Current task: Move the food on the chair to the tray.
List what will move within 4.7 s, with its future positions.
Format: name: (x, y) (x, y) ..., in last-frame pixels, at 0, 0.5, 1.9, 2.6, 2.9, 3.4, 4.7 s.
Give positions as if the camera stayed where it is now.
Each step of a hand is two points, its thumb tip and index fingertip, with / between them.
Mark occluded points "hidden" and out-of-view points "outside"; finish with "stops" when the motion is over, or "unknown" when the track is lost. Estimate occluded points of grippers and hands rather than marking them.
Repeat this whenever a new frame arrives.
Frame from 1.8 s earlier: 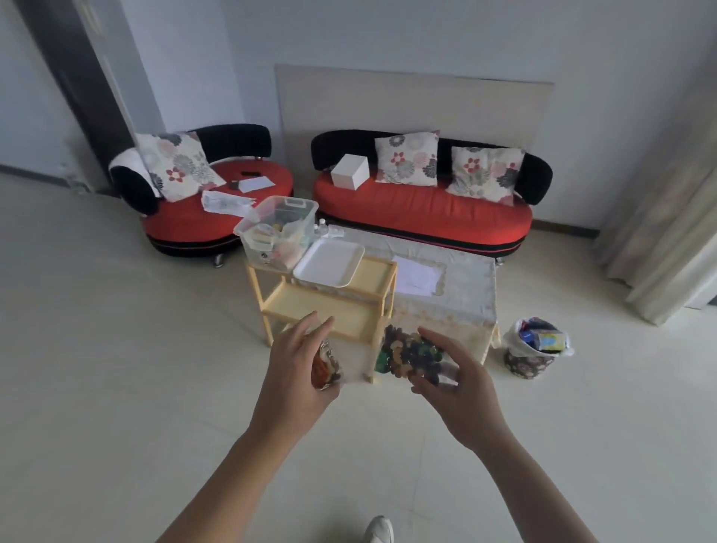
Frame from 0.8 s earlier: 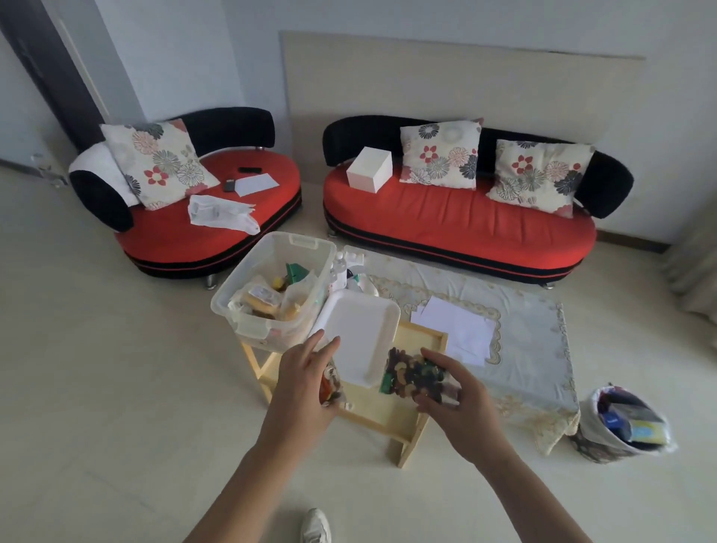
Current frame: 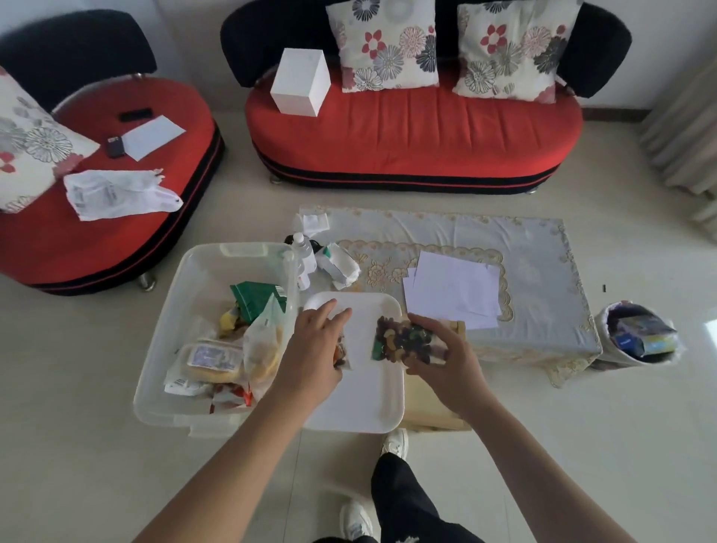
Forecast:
orange snack packet: (341, 354) (348, 327) (338, 334) (338, 334) (338, 334) hidden hidden
clear and green mixed nut packet: (406, 341) (385, 315) (373, 328) (373, 328) (373, 328) (373, 328) hidden
left hand: (341, 362)/(348, 301) (341, 327)/(355, 288) (356, 351)/(349, 298) (370, 313)/(354, 258) (374, 326)/(373, 252) outside unknown
right hand: (407, 365)/(409, 320) (386, 326)/(384, 297) (380, 336)/(391, 301) (405, 305)/(436, 268) (423, 344)/(472, 304) outside unknown

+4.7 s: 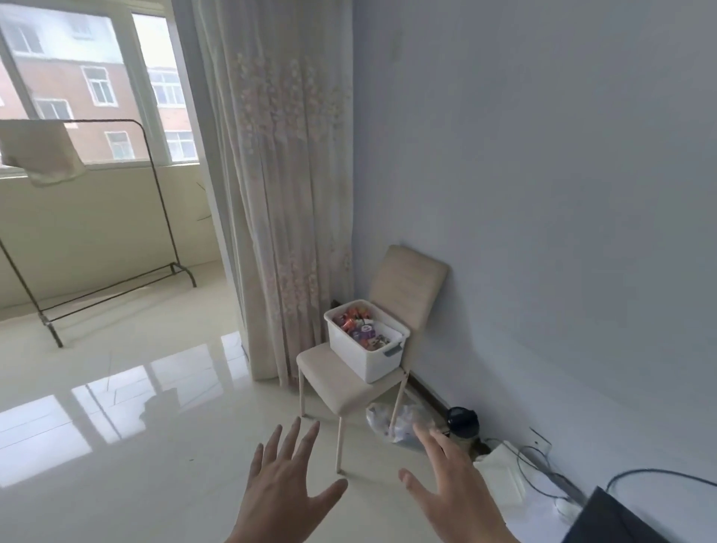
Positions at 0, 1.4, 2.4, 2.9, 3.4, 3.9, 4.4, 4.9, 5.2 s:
left hand: (345, 475)/(315, 409) (364, 306)/(352, 288) (370, 306)/(360, 299) (373, 328)/(360, 319) (375, 348)/(364, 335) (372, 352)/(366, 339) (369, 353)/(366, 343) (371, 351)/(366, 340) (373, 349)/(367, 337)
right hand: (401, 467)/(414, 414) (396, 304)/(405, 297) (384, 300)/(389, 293) (378, 318)/(381, 309) (379, 340)/(375, 328) (382, 349)/(373, 336) (385, 351)/(375, 340) stops

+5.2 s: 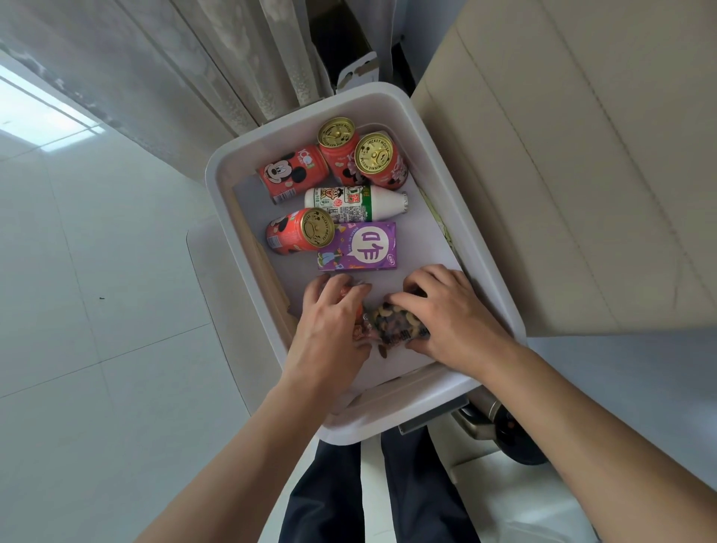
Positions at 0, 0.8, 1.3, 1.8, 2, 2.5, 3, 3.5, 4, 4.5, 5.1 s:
orange snack packet: (360, 327) (246, 308) hidden hidden hidden hidden hidden hidden hidden hidden outside
clear and green mixed nut packet: (397, 322) (426, 281) hidden hidden hidden hidden hidden hidden hidden hidden outside
left hand: (367, 347)/(363, 284) (291, 353)/(266, 207) unknown
right hand: (407, 347)/(394, 299) (418, 339)/(425, 214) unknown

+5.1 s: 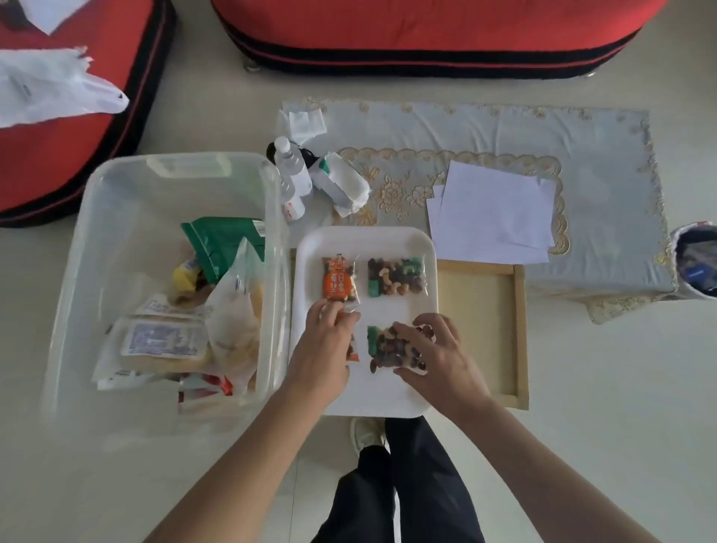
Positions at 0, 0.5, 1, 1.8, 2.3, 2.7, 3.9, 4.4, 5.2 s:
orange snack packet: (352, 348) (357, 358) (356, 376) (352, 434) (352, 434) hidden hidden hidden hidden
left hand: (350, 361)/(358, 308) (347, 361)/(356, 319) (353, 368)/(362, 311) (469, 377)/(404, 230) outside unknown
right hand: (399, 375)/(400, 328) (398, 376)/(397, 334) (395, 385)/(397, 331) (596, 387)/(669, 252) unknown

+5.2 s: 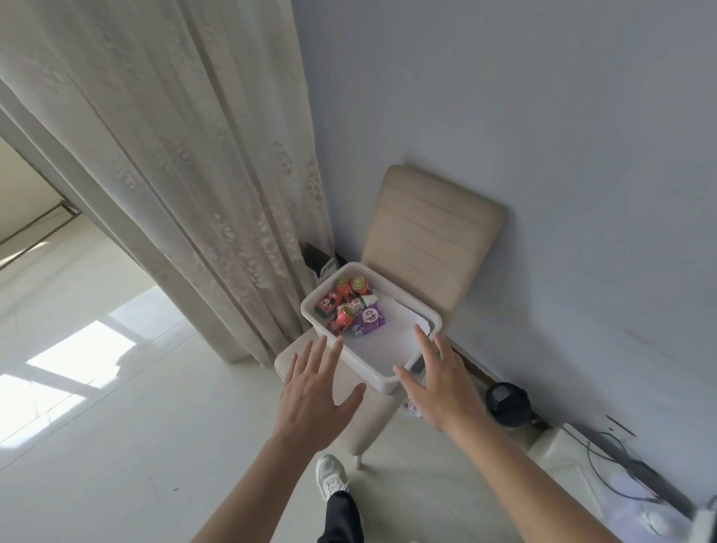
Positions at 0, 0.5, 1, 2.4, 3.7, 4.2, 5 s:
red can with gold lid: (343, 319) (343, 319) (343, 319) (346, 317) (331, 258) (281, 227) outside
purple drink carton: (367, 320) (367, 320) (367, 320) (367, 320) (368, 266) (339, 223) (133, 461)
left hand: (362, 381)/(339, 332) (332, 299)/(320, 272) (336, 308)/(329, 284) (349, 327)/(341, 310) (340, 268)/(329, 254) (299, 248)/(283, 220) outside
right hand: (397, 363)/(419, 322) (373, 301)/(397, 275) (367, 305)/(391, 285) (360, 321)/(373, 305) (360, 273)/(371, 248) (329, 240)/(336, 199) (173, 491)/(94, 456)

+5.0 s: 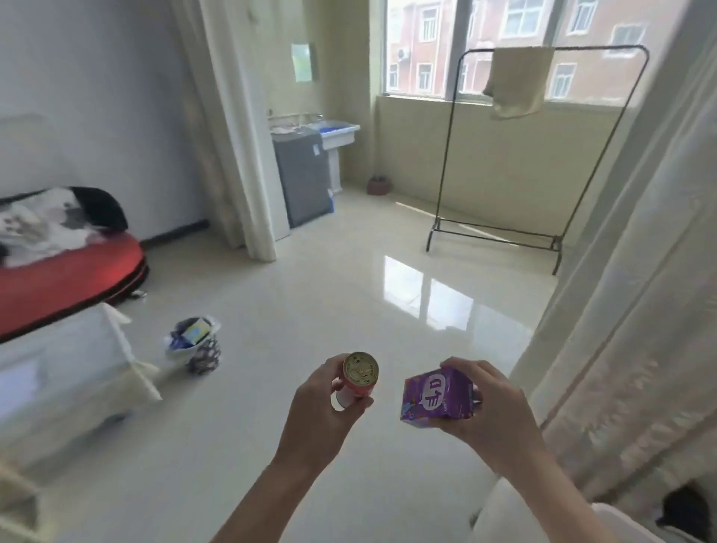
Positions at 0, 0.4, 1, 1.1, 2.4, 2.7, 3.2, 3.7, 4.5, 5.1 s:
red can with gold lid: (357, 375) (88, 441) outside outside outside outside outside outside outside outside
purple drink carton: (437, 395) (199, 413) outside outside outside outside outside outside outside outside
left hand: (369, 402)/(360, 363) (118, 460)/(95, 423) outside outside outside outside outside outside outside outside
right hand: (427, 431)/(439, 374) (189, 455)/(199, 386) outside outside outside outside outside outside outside outside

